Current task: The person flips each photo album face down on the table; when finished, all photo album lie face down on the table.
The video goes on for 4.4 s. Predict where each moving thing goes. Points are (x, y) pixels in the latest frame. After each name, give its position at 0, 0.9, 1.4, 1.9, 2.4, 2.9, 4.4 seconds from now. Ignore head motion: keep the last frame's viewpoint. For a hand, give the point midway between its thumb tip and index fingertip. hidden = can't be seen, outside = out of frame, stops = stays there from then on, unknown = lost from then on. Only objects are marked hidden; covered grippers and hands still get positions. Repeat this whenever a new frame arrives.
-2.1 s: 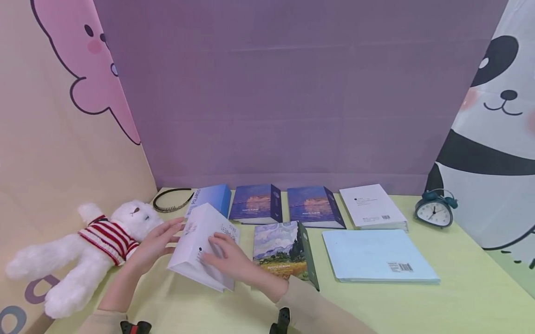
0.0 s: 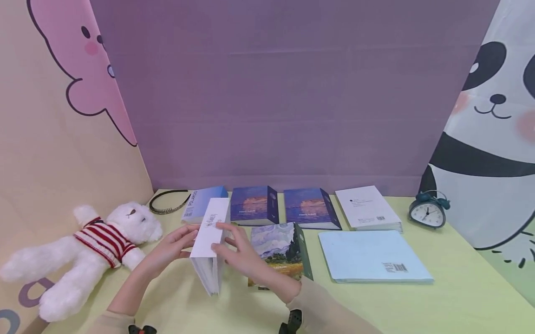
left hand: (215, 229) (223, 235) (220, 246) (216, 249) (216, 250) (216, 249) (216, 230)
right hand: (227, 230) (243, 226) (240, 240) (238, 245) (240, 245) (241, 244) (270, 223)

